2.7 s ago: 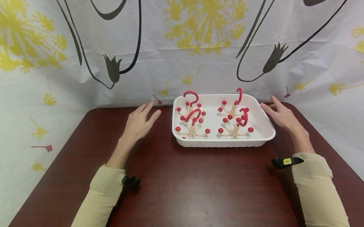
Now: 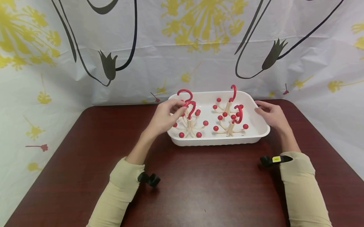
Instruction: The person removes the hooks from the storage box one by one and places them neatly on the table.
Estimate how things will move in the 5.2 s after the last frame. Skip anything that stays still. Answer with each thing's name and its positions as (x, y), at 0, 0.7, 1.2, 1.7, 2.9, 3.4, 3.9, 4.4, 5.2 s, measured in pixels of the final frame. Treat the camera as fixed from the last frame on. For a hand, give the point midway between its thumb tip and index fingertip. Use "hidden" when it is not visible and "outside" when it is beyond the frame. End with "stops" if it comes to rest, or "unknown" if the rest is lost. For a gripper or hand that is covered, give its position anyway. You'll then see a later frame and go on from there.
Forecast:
red and beige multi-prong hook: (189, 120) (176, 110) (163, 106) (147, 103) (151, 108) stops
left hand: (190, 108) (173, 97) (159, 94) (142, 89) (146, 96) (149, 96) (145, 95) (149, 93) (171, 95)

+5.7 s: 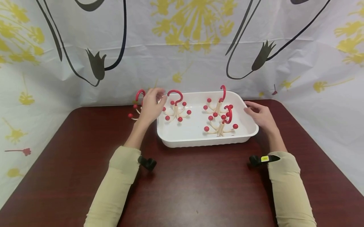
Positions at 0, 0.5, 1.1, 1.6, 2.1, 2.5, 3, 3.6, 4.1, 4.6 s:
red and beige multi-prong hook: (176, 106) (176, 106) (176, 109) (176, 106) (172, 98) (162, 92) (143, 88) (121, 87) (110, 91) (105, 99)
left hand: (169, 94) (173, 92) (175, 96) (175, 93) (169, 84) (157, 76) (134, 69) (111, 66) (99, 71) (96, 82)

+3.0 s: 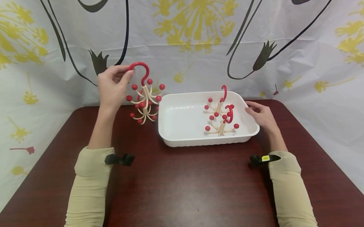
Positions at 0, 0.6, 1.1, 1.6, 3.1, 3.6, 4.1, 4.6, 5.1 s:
red and beige multi-prong hook: (144, 88) (124, 87) (113, 90) (108, 99) (122, 112) stops
left hand: (136, 69) (113, 67) (102, 71) (99, 82) (116, 100) (117, 101) (110, 97) (111, 92) (125, 91)

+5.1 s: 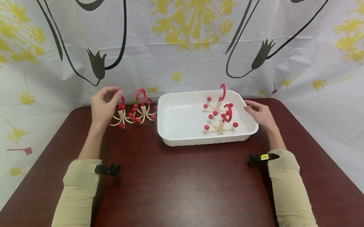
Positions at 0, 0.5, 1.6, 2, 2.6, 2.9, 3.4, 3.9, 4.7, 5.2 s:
red and beige multi-prong hook: (222, 122) (222, 122) (222, 122) (222, 122) (222, 122) (222, 122) (222, 122) (221, 119) (205, 105) (175, 103)
left hand: (124, 90) (144, 92) (188, 101) (203, 106) (225, 115) (231, 117) (234, 117) (234, 114) (214, 98) (185, 93)

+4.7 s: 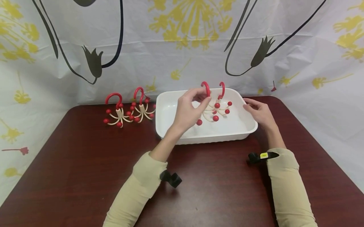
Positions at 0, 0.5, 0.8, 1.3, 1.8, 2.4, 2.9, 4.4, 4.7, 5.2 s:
red and beige multi-prong hook: (204, 104) (173, 102) (157, 103) (131, 107) (107, 116) (97, 124) (100, 127) stops
left hand: (213, 96) (183, 91) (166, 92) (137, 96) (110, 105) (98, 116) (99, 120) (94, 103) (108, 98) (140, 97)

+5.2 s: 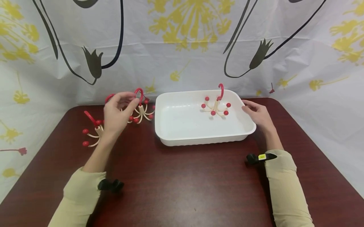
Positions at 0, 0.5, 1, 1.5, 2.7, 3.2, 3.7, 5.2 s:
red and beige multi-prong hook: (217, 101) (217, 101) (217, 101) (217, 101) (217, 101) (218, 106) (212, 99) (148, 104)
left hand: (139, 98) (168, 98) (188, 100) (203, 99) (226, 93) (227, 94) (223, 88) (153, 92)

